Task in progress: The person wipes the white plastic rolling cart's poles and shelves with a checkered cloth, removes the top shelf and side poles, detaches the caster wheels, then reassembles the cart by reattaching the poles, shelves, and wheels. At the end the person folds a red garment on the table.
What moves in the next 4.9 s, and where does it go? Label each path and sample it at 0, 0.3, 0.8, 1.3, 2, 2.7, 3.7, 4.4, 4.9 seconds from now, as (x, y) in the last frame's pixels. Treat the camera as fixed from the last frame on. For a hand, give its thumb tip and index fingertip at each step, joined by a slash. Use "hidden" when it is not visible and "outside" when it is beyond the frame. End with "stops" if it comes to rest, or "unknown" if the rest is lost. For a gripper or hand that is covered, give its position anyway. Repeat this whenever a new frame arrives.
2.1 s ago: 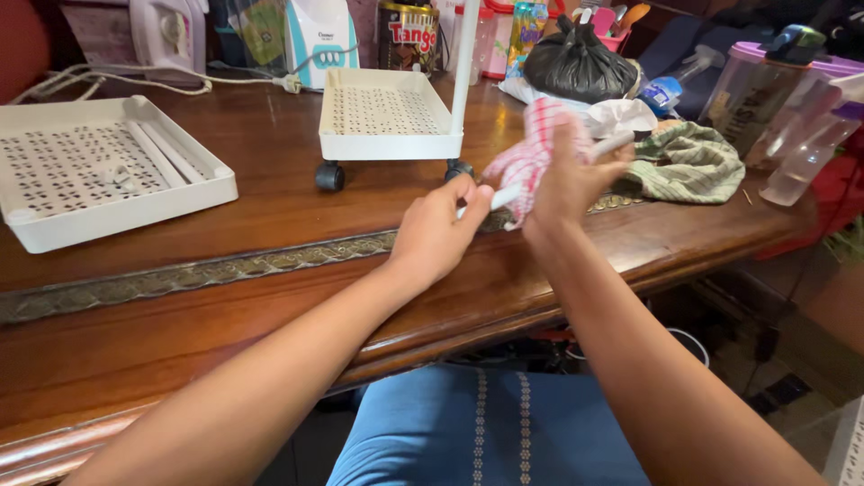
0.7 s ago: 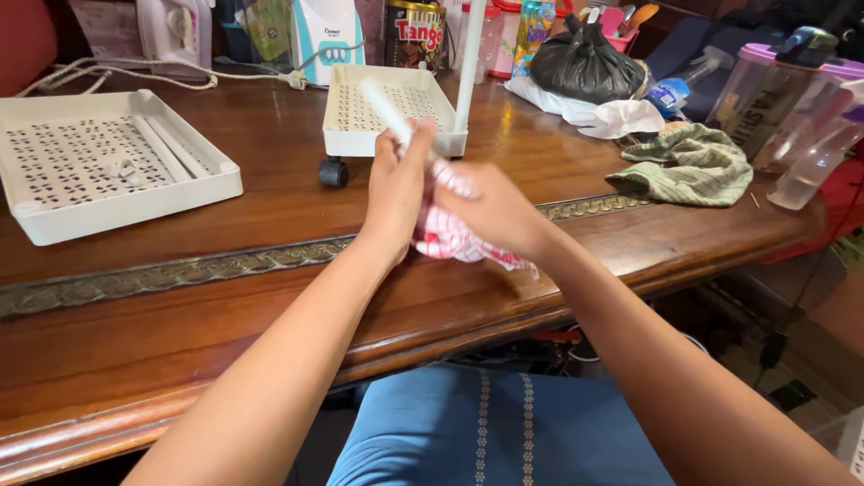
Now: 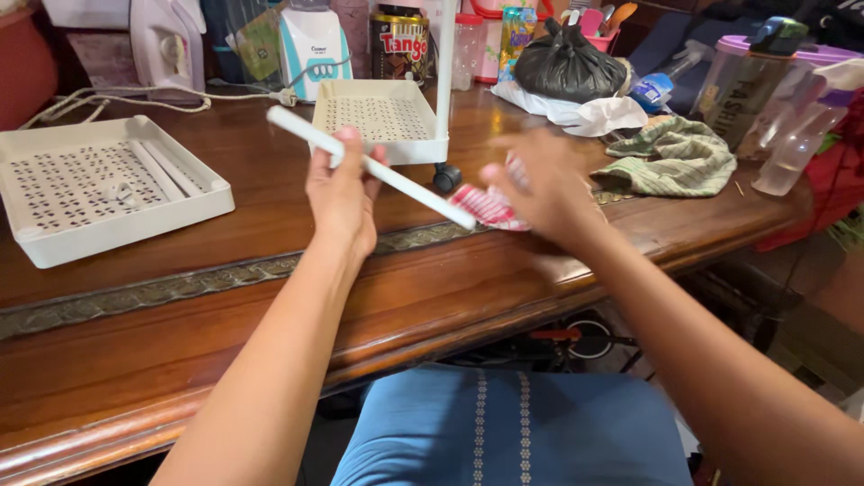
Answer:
red and white checkered cloth: (497, 200) (460, 204) (460, 204) (460, 204) (460, 204) (460, 204) (502, 237) (336, 227) (430, 176)
white plastic pole: (371, 166) (395, 134) (351, 35) (327, 13) outside (461, 20) (513, 38) (520, 72) (520, 72)
white plastic pole: (155, 170) (155, 170) (155, 170) (155, 170) (155, 170) (155, 170) (155, 170) (158, 158) (276, 105)
white cart base with caster wheels: (378, 119) (378, 119) (378, 119) (348, 108) (363, 99) (338, 117) (394, 114) (412, 122) (412, 122)
left hand: (350, 135)/(348, 135) (397, 137)/(378, 132) (267, 121)/(296, 149) (308, 135)/(321, 155) (304, 132)/(317, 149) (320, 146)/(307, 110) (343, 132)/(313, 123) (196, 191)/(166, 183) (284, 113)/(270, 134)
right hand: (489, 178)/(495, 148) (425, 180)/(431, 163) (342, 33)/(352, 41) (320, 53)/(334, 51) (298, 69)/(314, 53) (436, 98)/(434, 100) (464, 210)/(453, 206) (345, 233)/(343, 217) (444, 138)/(427, 137)

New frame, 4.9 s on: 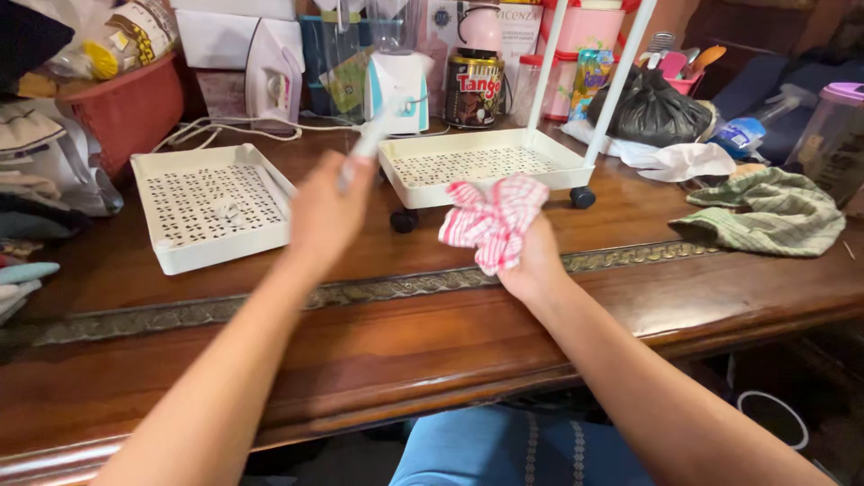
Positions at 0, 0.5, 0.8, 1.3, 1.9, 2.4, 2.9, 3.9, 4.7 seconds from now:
red and white checkered cloth: (493, 220) (553, 208) (600, 217) (579, 224) (529, 211) (495, 208) (478, 261) (538, 236) (551, 209)
white plastic pole: (358, 155) (532, 212) (557, 228) (547, 225) (546, 200) (546, 181) (427, 186) (453, 197) (483, 124)
left hand: (364, 161)/(349, 178) (489, 230)/(486, 247) (532, 242)/(505, 240) (509, 239)/(488, 243) (511, 223)/(499, 263) (492, 216)/(488, 242) (419, 154)/(434, 159) (383, 160)/(378, 176) (376, 163)/(387, 165)
right hand: (510, 187)/(493, 186) (569, 178)/(564, 177) (635, 190)/(632, 193) (612, 186)/(610, 186) (549, 192)/(534, 192) (516, 186)/(507, 185) (470, 260)/(457, 242) (571, 184)/(545, 196) (473, 122)/(472, 129)

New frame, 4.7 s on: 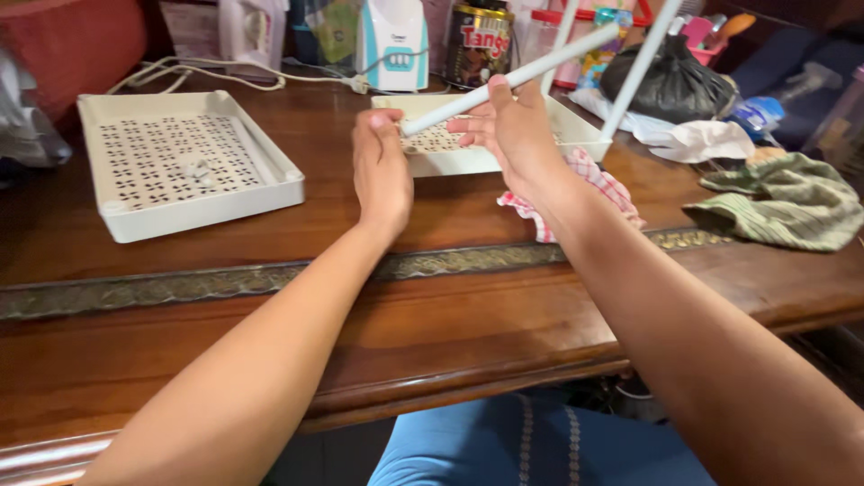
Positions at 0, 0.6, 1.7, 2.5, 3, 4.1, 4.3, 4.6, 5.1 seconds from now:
white plastic pole: (640, 68) (640, 68) (640, 68) (640, 68) (640, 68) (640, 68) (640, 68) (640, 68) outside
white plastic pole: (510, 80) (433, 39) (455, 12) (509, 26) (507, 31) (519, 22) (522, 22) (525, 26) (530, 40)
white cart base with caster wheels: (486, 132) (492, 128) (506, 126) (499, 124) (481, 123) (491, 110) (486, 116) (488, 117) (449, 122)
left hand: (377, 119)/(389, 122) (394, 139)/(383, 141) (431, 153)/(425, 140) (474, 197)/(461, 162) (484, 183)/(471, 153) (486, 177)/(473, 158) (490, 181)/(475, 161) (491, 181)/(477, 161) (472, 167)/(463, 142)
right hand: (495, 76)/(492, 85) (420, 51)/(441, 38) (427, 61)/(428, 65) (484, 33)/(471, 82) (474, 75)/(462, 91) (480, 78)/(463, 76) (490, 49)/(472, 58) (499, 48)/(488, 64) (504, 54)/(492, 64)

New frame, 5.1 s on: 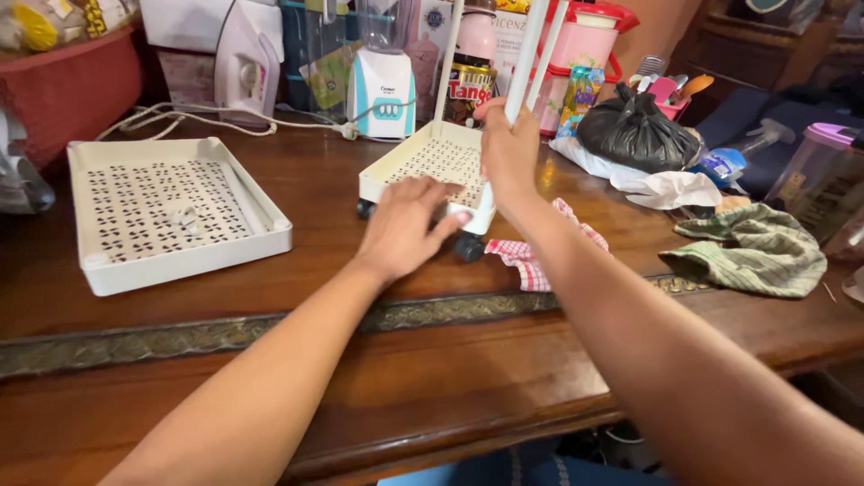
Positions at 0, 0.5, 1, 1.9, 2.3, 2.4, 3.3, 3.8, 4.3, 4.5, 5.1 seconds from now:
red and white checkered cloth: (543, 254) (543, 254) (543, 254) (643, 307) (668, 281) (649, 265) (602, 263) (549, 278) (548, 308) (579, 303) (600, 297)
white plastic pole: (547, 57) (545, 85) (433, 101) stops
white plastic pole: (516, 97) (561, 116) (561, 144) stops
white plastic pole: (243, 197) (243, 197) (243, 197) (270, 114) (589, 219) (581, 237) (576, 251) (583, 207) (527, 268) (494, 251) (487, 251)
white cart base with caster wheels: (439, 173) (464, 177) (436, 177) stops
left hand: (461, 215)/(452, 190) (418, 212)/(397, 193) (407, 190)/(408, 171) (282, 148)/(252, 132) (551, 246)/(550, 240) (546, 261)/(548, 254) (556, 272)/(564, 253) (529, 247)/(525, 256) (483, 234)/(502, 202) (469, 256)/(466, 230) (455, 198)/(414, 229)
right hand: (492, 108)/(481, 116) (448, 241)/(460, 182) (483, 241)/(511, 185) (556, 242)/(581, 217) (637, 189)/(636, 183) (619, 195)/(644, 191) (635, 192)/(629, 193) (543, 222)/(544, 211) (501, 264)/(501, 272) (521, 288)/(521, 273) (525, 275)/(543, 264)

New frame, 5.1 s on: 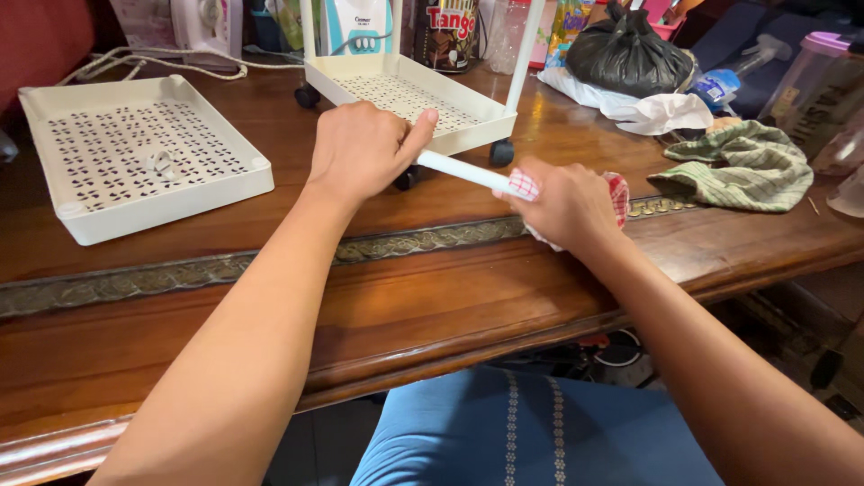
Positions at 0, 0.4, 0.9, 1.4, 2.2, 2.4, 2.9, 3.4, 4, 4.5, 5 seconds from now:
red and white checkered cloth: (574, 203) (596, 188) (599, 180) (599, 180) (599, 180) (599, 180) (599, 180) (599, 180) (599, 180) (596, 165) (602, 184)
white plastic pole: (466, 171) (412, 113) (478, 45) (467, 25) (429, 25) (435, 9) outside (475, 6) (494, 12) (481, 56) (481, 56)
white cart base with caster wheels: (408, 103) (408, 103) (408, 103) (395, 94) (406, 100) (409, 96) (395, 89) (386, 101) (398, 99) (403, 112) (403, 112)
left hand: (431, 117)/(393, 154) (362, 77)/(333, 115) (382, 62)/(364, 57) (371, 107)/(373, 125) (398, 119)/(401, 130) (398, 119)/(397, 129) (395, 114)/(363, 94) (443, 154)/(420, 133) (450, 149)/(431, 122) (554, 120)/(558, 124) (532, 191)/(565, 200)
right hand: (504, 195)/(522, 184) (534, 186)/(557, 135) (479, 87)/(480, 80) (442, 30)/(450, 30) (409, 40)/(414, 39) (412, 41)/(417, 37) (409, 37)/(415, 41) (439, 64)/(432, 71) (464, 63)/(452, 68) (616, 168)/(597, 166) (607, 168)/(598, 162)

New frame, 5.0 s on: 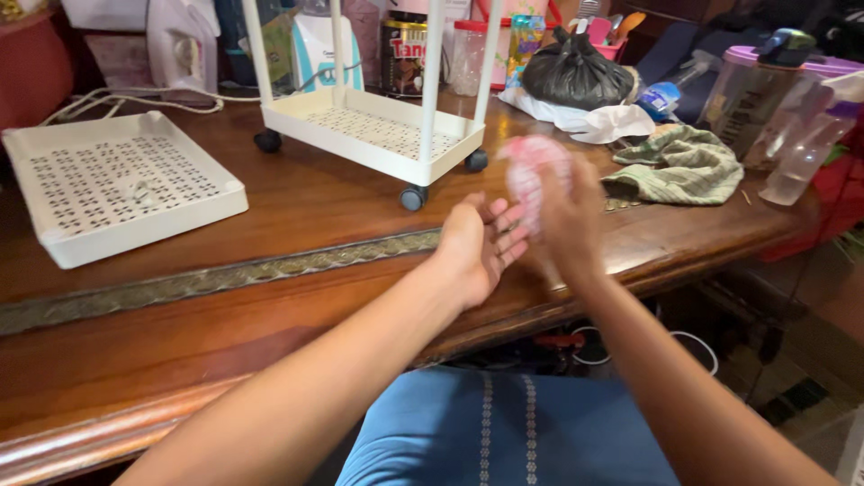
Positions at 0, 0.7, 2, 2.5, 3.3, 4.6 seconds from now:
red and white checkered cloth: (536, 175) (315, 239) (389, 216) (353, 205) (546, 276) (808, 157)
white perforated shelf tray: (121, 182) (121, 182) (121, 182) (119, 171) (386, 95) (662, 155)
left hand: (487, 191)/(517, 197) (130, 166)/(117, 132) (295, 179)/(286, 180) (217, 181)/(198, 176) (478, 254)/(483, 237) (641, 80)/(625, 151)
right hand: (543, 163)/(538, 160) (269, 219)/(288, 214) (343, 201)/(353, 200) (356, 149)/(357, 154) (523, 209)/(516, 134) outside/(840, 115)

